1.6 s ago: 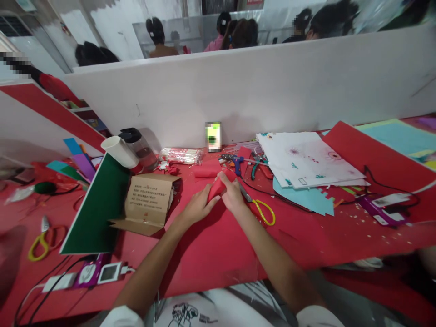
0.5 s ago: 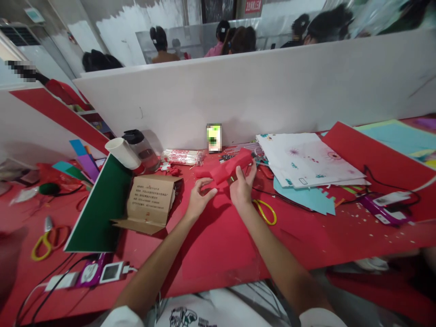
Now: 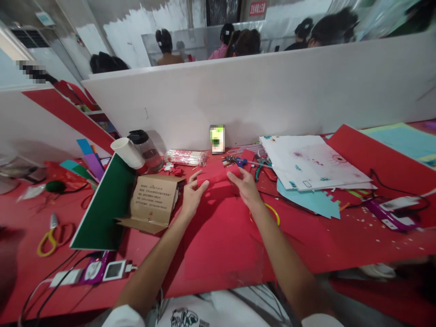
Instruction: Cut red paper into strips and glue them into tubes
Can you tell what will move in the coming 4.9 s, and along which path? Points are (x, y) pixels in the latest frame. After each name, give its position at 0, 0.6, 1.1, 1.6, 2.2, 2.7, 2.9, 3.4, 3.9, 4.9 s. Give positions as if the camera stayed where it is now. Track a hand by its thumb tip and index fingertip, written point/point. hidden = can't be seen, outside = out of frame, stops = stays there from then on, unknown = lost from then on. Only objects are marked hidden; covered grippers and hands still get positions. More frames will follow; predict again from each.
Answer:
left hand: (209, 182)/(210, 184) (208, 182)/(205, 189) (200, 176)/(197, 187) (212, 187)/(207, 194) (209, 185)/(206, 195) (213, 183)/(208, 188) (210, 182)/(204, 191) (207, 180)/(202, 186) (202, 176)/(198, 188) (202, 176)/(198, 190)
right hand: (227, 172)/(229, 169) (227, 174)/(234, 180) (227, 175)/(228, 176) (219, 183)/(223, 180) (224, 184)/(226, 186) (217, 182)/(221, 176) (217, 182)/(220, 179) (231, 172)/(231, 174) (229, 177)/(230, 177) (223, 176)/(234, 170)

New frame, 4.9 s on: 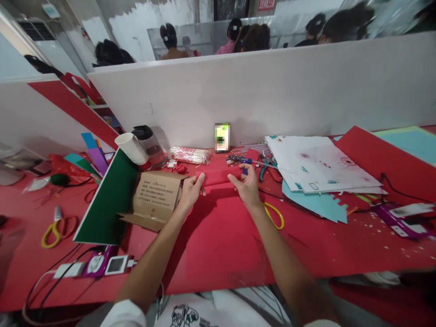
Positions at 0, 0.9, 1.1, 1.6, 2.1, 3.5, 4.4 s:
red paper tube: (221, 177) (220, 176) (220, 176) (217, 175) (216, 173) (206, 187) (229, 192)
left hand: (206, 174)/(201, 188) (210, 178)/(205, 186) (209, 177)/(201, 187) (206, 175)/(199, 183) (209, 179)/(201, 182) (203, 182)/(197, 182) (213, 194)/(215, 185)
right hand: (228, 174)/(239, 169) (229, 180)/(231, 162) (229, 179)/(230, 164) (231, 177)/(232, 166) (231, 177)/(233, 165) (244, 179)/(239, 177) (246, 191)/(234, 189)

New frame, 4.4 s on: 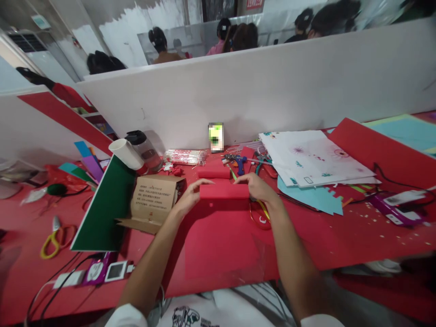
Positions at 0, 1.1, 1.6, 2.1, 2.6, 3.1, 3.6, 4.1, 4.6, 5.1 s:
red paper tube: (224, 192) (220, 194) (220, 193) (217, 188) (214, 184) (214, 183) (211, 190) (220, 212) (209, 206) (212, 188)
right hand: (241, 190)/(229, 188) (234, 191)/(230, 190) (236, 190)/(231, 190) (241, 182)/(243, 185) (238, 179)/(237, 183) (232, 183)/(234, 185) (226, 186)/(226, 188) (214, 187)/(214, 191) (191, 173)/(183, 172) (228, 183)/(225, 183)

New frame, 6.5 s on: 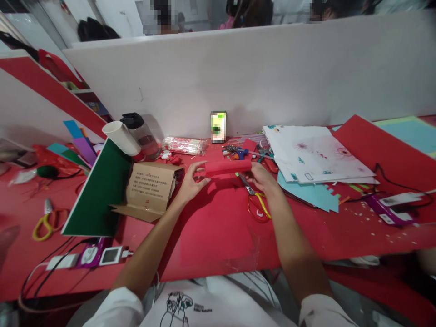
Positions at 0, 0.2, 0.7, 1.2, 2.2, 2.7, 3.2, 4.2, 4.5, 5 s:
red paper tube: (228, 167) (223, 165) (220, 174) (210, 179) (215, 165) (205, 162) (213, 166) (213, 157) (210, 168) (208, 164)
red paper tube: (211, 163) (211, 163) (211, 163) (211, 163) (221, 157) (219, 161) (228, 168) (230, 155) (216, 153) (210, 156)
left hand: (209, 178)/(205, 167) (205, 173)/(200, 168) (200, 171)/(196, 180) (195, 175)/(195, 164) (212, 169)/(215, 153) (211, 157)/(206, 149) (222, 175)/(215, 163) (214, 165)/(210, 155) (210, 193)/(209, 184) (210, 192)/(207, 179)
right hand: (242, 168)/(243, 171) (236, 168)/(237, 172) (231, 164)/(234, 164) (231, 168)/(228, 158) (229, 161)/(226, 151) (221, 174)/(218, 154) (214, 178)/(218, 170) (215, 165)/(225, 145) (210, 162)/(211, 140) (216, 171)/(208, 158)

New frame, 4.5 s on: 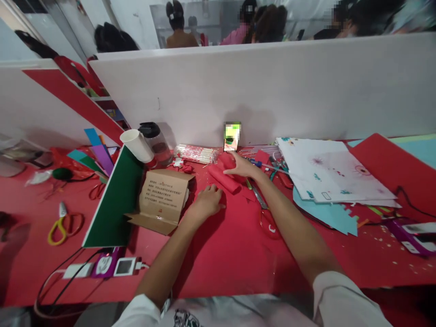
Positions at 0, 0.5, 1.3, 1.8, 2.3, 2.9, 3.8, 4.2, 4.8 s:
red paper sheet: hidden hidden (232, 199) (238, 194) (240, 179) (247, 182) (243, 201) (238, 213) (237, 214)
red paper sheet: hidden hidden (214, 192) hidden hidden hidden (215, 201) (211, 210) (215, 215)
left hand: (223, 206)/(223, 196) (223, 205)/(220, 191) (219, 194)/(222, 195) (224, 186)/(221, 186) (221, 179)/(213, 177) (218, 186)/(216, 192) (206, 195)/(206, 198) (207, 196)/(209, 191) (211, 209)/(210, 202)
right hand: (224, 173)/(225, 151) (229, 182)/(221, 169) (240, 191)/(235, 181) (252, 180)/(251, 177) (259, 181)/(259, 175) (276, 189)/(268, 187) (264, 195)/(270, 203) (264, 201)/(267, 208) (256, 199)/(253, 194)

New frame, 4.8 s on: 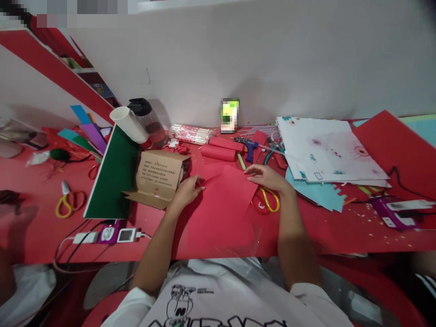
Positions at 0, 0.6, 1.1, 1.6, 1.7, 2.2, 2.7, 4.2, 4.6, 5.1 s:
red paper sheet: (229, 193) (240, 188) (232, 189) (228, 183) (227, 183) (226, 182) stops
light green pen: (241, 162) (241, 162) (241, 162) (241, 162) (241, 162) (241, 162) (241, 162) (242, 161) (241, 163) (248, 156)
left hand: (204, 188)/(204, 182) (205, 182)/(204, 176) (207, 185)/(204, 173) (208, 182)/(207, 171) (206, 179)/(204, 169) (203, 177)/(202, 177) (201, 176)/(200, 178) (202, 182)/(204, 180) stops
right hand: (248, 178)/(245, 174) (255, 172)/(257, 181) (250, 182)/(242, 190) (236, 173)/(233, 163) (234, 173)/(233, 164) (236, 167)/(237, 162) (233, 170)/(232, 166) (243, 166)/(245, 164) (238, 163)/(242, 164) (247, 161)/(246, 159)

